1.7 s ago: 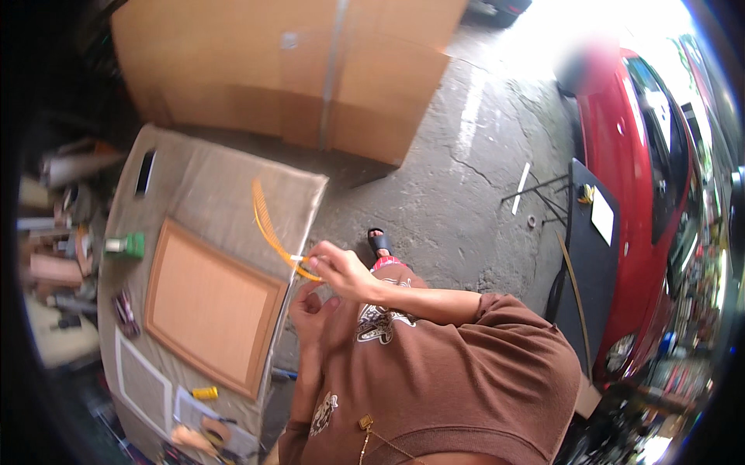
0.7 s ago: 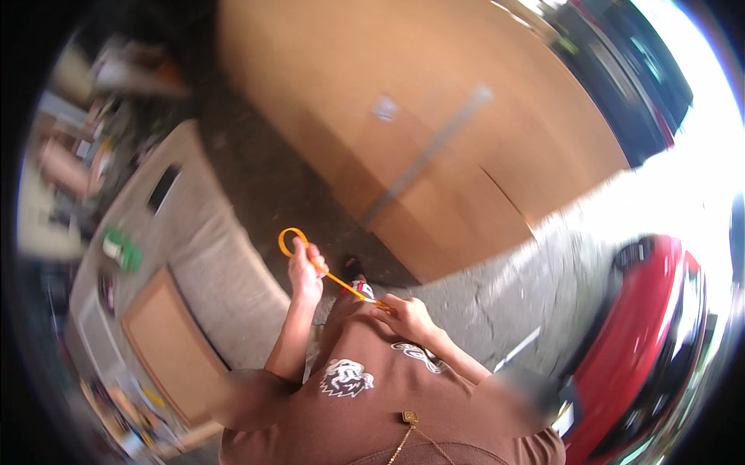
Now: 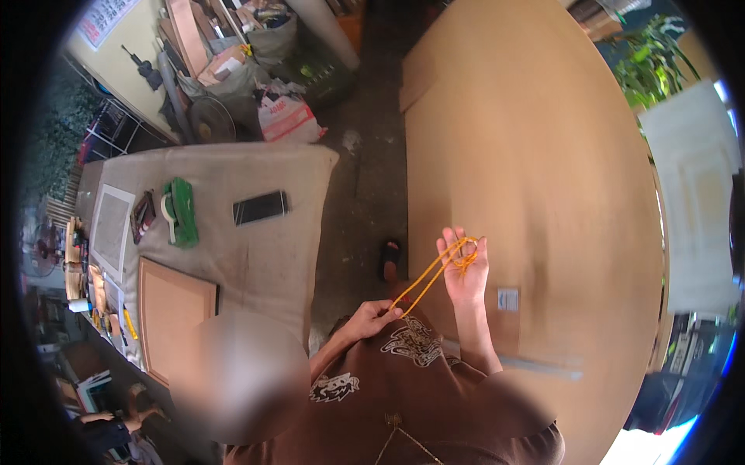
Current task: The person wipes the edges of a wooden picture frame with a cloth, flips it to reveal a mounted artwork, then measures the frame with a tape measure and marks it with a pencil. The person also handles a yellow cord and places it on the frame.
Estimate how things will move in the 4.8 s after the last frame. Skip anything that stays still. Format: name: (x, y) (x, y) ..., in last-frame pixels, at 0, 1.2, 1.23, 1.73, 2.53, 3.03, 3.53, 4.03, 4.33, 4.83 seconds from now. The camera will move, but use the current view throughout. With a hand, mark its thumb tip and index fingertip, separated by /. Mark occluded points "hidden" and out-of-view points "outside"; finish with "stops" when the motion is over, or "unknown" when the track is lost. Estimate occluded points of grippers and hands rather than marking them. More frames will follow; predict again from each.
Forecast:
short yellow cord piece: (448, 258) (320, 25) (317, 26) (284, 57) hidden hidden hidden hidden hidden hidden
green tote bag: (320, 72) (320, 72) (320, 72) (322, 78) (330, 83) stops
left hand: (398, 310)/(394, 317) (301, 63)/(300, 68) (301, 63)/(300, 68) (297, 74)/(296, 74) (294, 75)/(293, 79) (307, 117)/(305, 127) outside outside outside outside
right hand: (485, 238)/(468, 248) (316, 28)/(322, 31) (313, 30)/(318, 33) (284, 60)/(284, 62) (304, 66)/(305, 64) (391, 73)/(397, 81) (427, 34)/(428, 37) (411, 4)/(412, 9) outside outside

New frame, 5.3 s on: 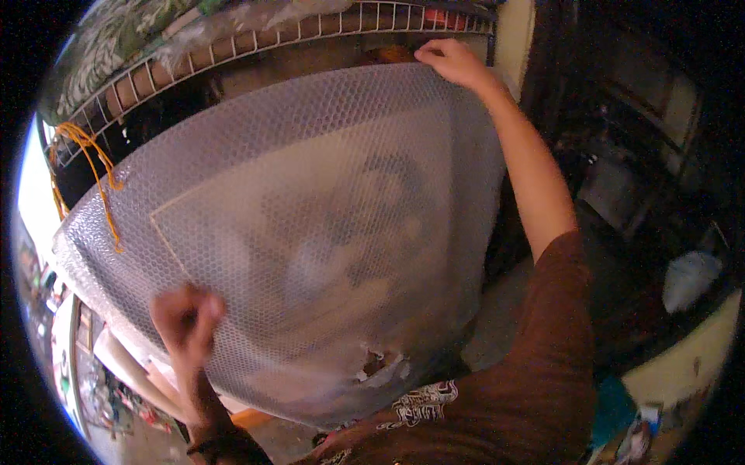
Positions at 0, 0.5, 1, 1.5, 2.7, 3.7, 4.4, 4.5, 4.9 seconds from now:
ball of yellow cord: (393, 55) (393, 55) hidden hidden (421, 40) (378, 256) outside (174, 463) (127, 450)
large bubble-wrapped picture: (320, 238) (320, 238) (273, 238) (275, 248) (281, 253) (244, 250) (146, 359) (146, 359) hidden
left hand: (217, 290)/(208, 305) (266, 142)/(210, 114) (271, 133)/(229, 105) (283, 131)/(229, 101) (296, 143)/(228, 105) (276, 133)/(242, 105) (206, 460)/(192, 462) (192, 458)/(181, 458) (134, 449)/(133, 447)
right hand: (414, 62)/(422, 58) (397, 78)/(377, 63) (397, 60)/(387, 54) (392, 63)/(383, 57) (458, 97)/(444, 84) (347, 322)/(331, 311) (216, 451)/(211, 445) (198, 452)/(194, 446) (151, 457)/(148, 449)

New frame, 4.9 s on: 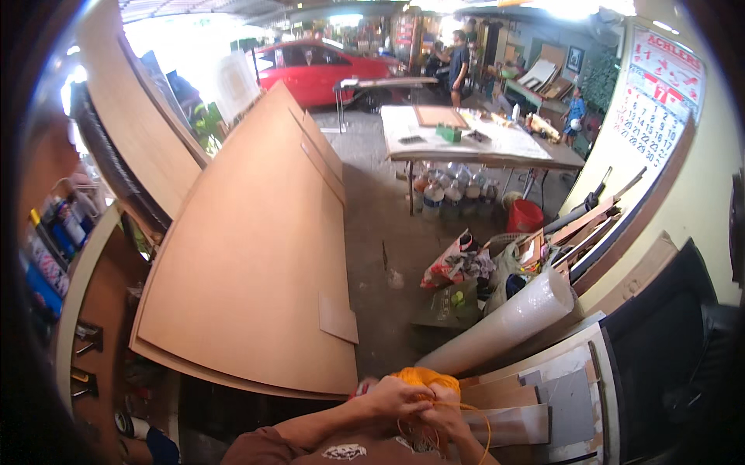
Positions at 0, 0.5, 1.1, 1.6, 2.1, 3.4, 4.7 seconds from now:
ball of yellow cord: (426, 384) (392, 263) (368, 167) (361, 133) (361, 110) (392, 85) (445, 113)
left hand: (429, 405)/(431, 392) (383, 257)/(379, 254) (358, 166)/(356, 167) (353, 131)/(351, 130) (356, 109)/(356, 108) (386, 83)/(387, 83) (422, 99)/(422, 102)
right hand: (413, 403)/(426, 396) (390, 273)/(397, 268) (372, 172)/(377, 173) (361, 135)/(365, 138) (361, 112)/(366, 115) (388, 84)/(393, 87) (440, 116)/(446, 113)

